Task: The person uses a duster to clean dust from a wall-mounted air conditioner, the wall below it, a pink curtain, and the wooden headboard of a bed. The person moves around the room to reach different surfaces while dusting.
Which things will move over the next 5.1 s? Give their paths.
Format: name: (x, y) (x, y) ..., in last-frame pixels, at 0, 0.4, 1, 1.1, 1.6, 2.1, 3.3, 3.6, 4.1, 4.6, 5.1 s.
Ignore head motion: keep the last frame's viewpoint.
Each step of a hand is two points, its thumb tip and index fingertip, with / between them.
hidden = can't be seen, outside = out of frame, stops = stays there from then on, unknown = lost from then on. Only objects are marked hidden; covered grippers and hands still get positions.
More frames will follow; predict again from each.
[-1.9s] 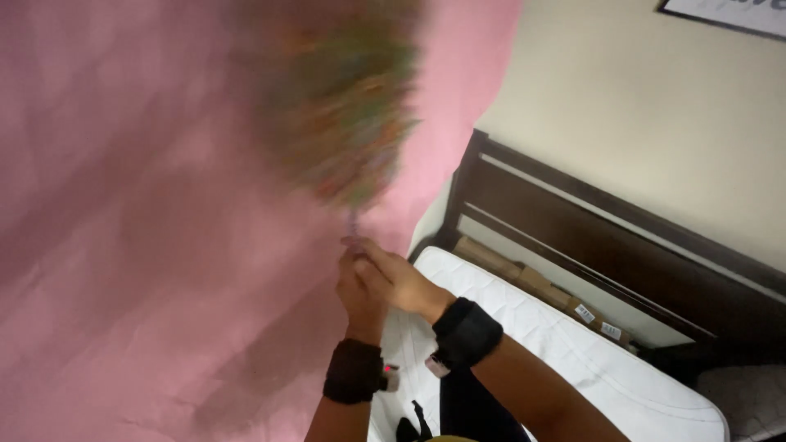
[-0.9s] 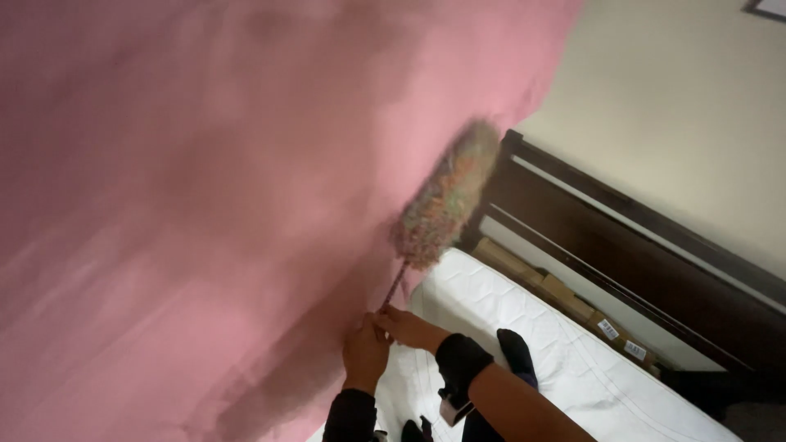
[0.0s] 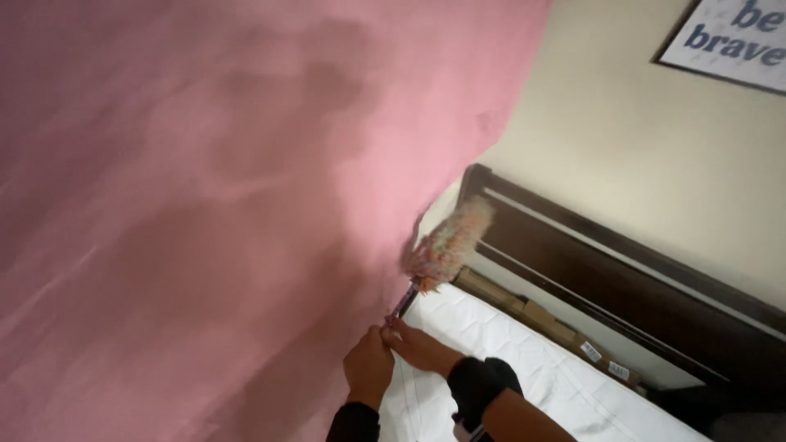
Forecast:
multicolored feather duster with purple handle: (445, 252) (297, 156) (412, 37) outside outside (464, 133) outside outside outside outside (692, 172)
left hand: (386, 331)/(383, 334) (395, 278)/(388, 271) (422, 231)/(402, 220) (423, 207)/(397, 197) (485, 114)/(460, 99) (448, 229)/(447, 226) (517, 135)/(508, 135) (544, 124)/(538, 116) (548, 158)/(541, 158) (598, 92)/(592, 81) (532, 192)/(533, 187)
right hand: (386, 332)/(387, 318) (377, 288)/(362, 263) (425, 222)/(411, 209) (432, 197)/(413, 182) (485, 115)/(464, 96) (437, 241)/(425, 234) (512, 141)/(505, 125) (554, 131)/(545, 114) (565, 156)/(553, 144) (603, 110)/(603, 84) (561, 204)/(563, 176)

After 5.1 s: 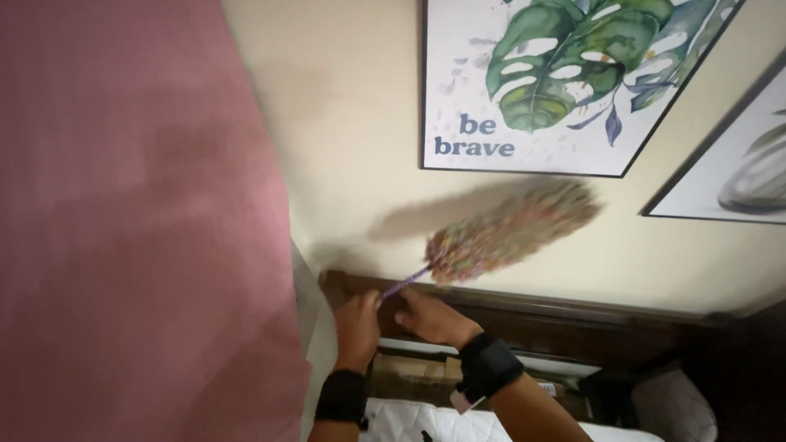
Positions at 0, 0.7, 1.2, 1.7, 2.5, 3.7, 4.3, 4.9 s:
multicolored feather duster with purple handle: (501, 236) (531, 216) (518, 79) (444, 244) (448, 246) (603, 204) (669, 81) outside
left hand: (374, 301)/(375, 294) (393, 272)/(399, 263) (401, 203)/(407, 182) (343, 323)/(344, 317) (358, 334)/(355, 329) (516, 340)/(514, 330) (607, 213)/(598, 199) (699, 194)/(693, 178)
right hand: (398, 318)/(393, 283) (436, 274)/(444, 244) (437, 285)/(449, 247) (458, 301)/(465, 265) (461, 335)/(462, 306) (549, 355)/(546, 337) (622, 217)/(614, 207) (706, 185)/(695, 175)

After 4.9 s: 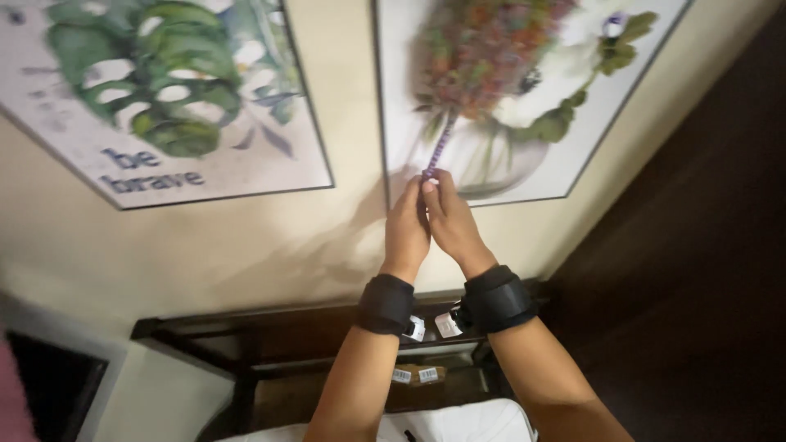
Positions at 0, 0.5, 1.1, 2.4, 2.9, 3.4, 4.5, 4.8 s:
multicolored feather duster with purple handle: (481, 59) (593, 70) (589, 166) (459, 270) (430, 297) (507, 300) (312, 365) (237, 385)
left hand: (427, 194)/(424, 178) (480, 199)/(487, 180) (450, 255)/(447, 249) (355, 318)/(355, 314) (360, 329)/(353, 335) (466, 338)/(462, 336) outside outside
right hand: (426, 185)/(428, 174) (493, 175)/(492, 177) (486, 238)/(500, 223) (477, 267)/(485, 245) (436, 331)/(435, 302) (465, 346)/(462, 319) outside/(267, 441) outside

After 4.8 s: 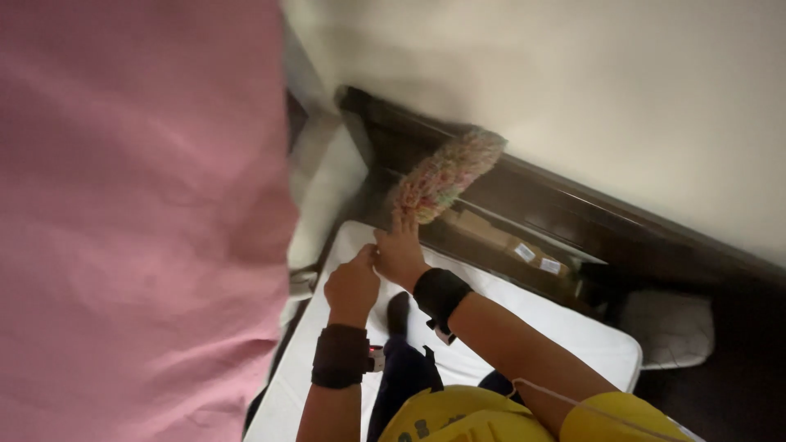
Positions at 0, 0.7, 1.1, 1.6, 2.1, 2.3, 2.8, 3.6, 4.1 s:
multicolored feather duster with purple handle: (442, 180) (390, 144) (436, 162) (605, 202) outside outside (728, 242) (452, 160) (384, 136)
left hand: (369, 262)/(375, 248) (328, 206)/(328, 199) (450, 227)/(442, 201) (620, 286)/(629, 252) (778, 294)/outside (781, 282)/outside (640, 249)/(643, 246) (373, 231)/(376, 224) (338, 229)/(333, 229)
right hand: (373, 252)/(378, 236) (343, 199)/(342, 181) (425, 213)/(423, 194) (570, 248)/(573, 243) (757, 285)/(759, 274) (764, 277)/(766, 265) (625, 245)/(637, 236) (418, 236)/(405, 200) (402, 234)/(389, 201)

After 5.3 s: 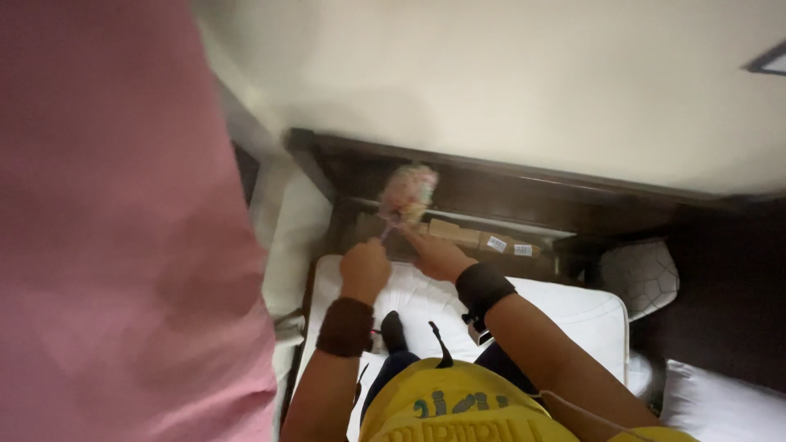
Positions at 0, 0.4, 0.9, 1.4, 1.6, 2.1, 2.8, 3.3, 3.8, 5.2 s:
multicolored feather duster with purple handle: (407, 199) (505, 210) (639, 224) (648, 230) (630, 223) (482, 201) (344, 193) (384, 195) (523, 207) (553, 213)
left hand: (379, 249)/(376, 253) (460, 248)/(452, 248) (584, 254)/(576, 252) (593, 265)/(586, 263) (571, 259)/(566, 256) (424, 238)/(420, 241) (290, 247)/(290, 252) (327, 233)/(320, 243) (463, 229)/(456, 234) (495, 255)/(489, 253)
right hand: (413, 261)/(401, 226) (461, 257)/(454, 224) (588, 259)/(589, 235) (597, 270)/(602, 242) (574, 268)/(577, 236) (443, 267)/(437, 219) (330, 272)/(304, 228) (353, 259)/(336, 223) (475, 249)/(472, 219) (500, 262)/(499, 238)

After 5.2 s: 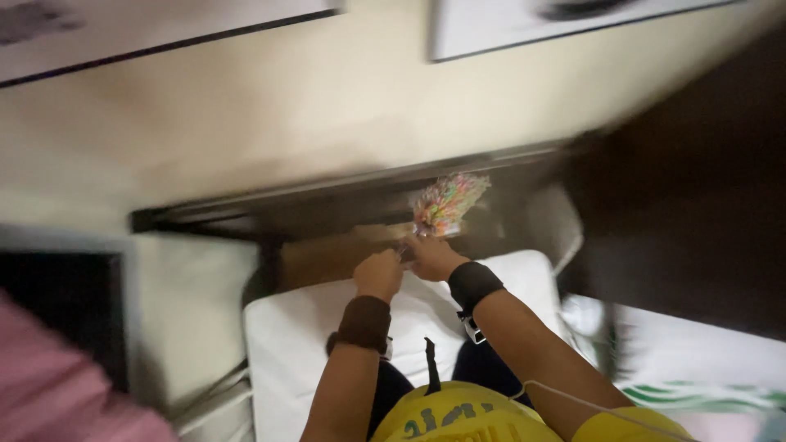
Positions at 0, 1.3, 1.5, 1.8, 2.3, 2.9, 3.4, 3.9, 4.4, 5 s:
multicolored feather duster with purple handle: (443, 205) (257, 244) (305, 233) (343, 223) (496, 201) (522, 177) (395, 202) (365, 204) (405, 202) (459, 192)
left hand: (398, 265)/(395, 263) (234, 317)/(237, 315) (272, 299)/(274, 302) (313, 279)/(311, 285) (437, 257)/(436, 258) (459, 225)/(454, 224) (346, 229)/(339, 232) (323, 230)/(323, 229) (367, 233)/(370, 230) (421, 222)/(423, 222)
right hand: (408, 267)/(403, 244) (260, 317)/(235, 304) (299, 295)/(274, 283) (323, 281)/(312, 265) (444, 253)/(446, 238) (488, 229)/(472, 207) (397, 238)/(382, 221) (377, 230)/(376, 213) (394, 246)/(393, 231) (455, 234)/(450, 217)

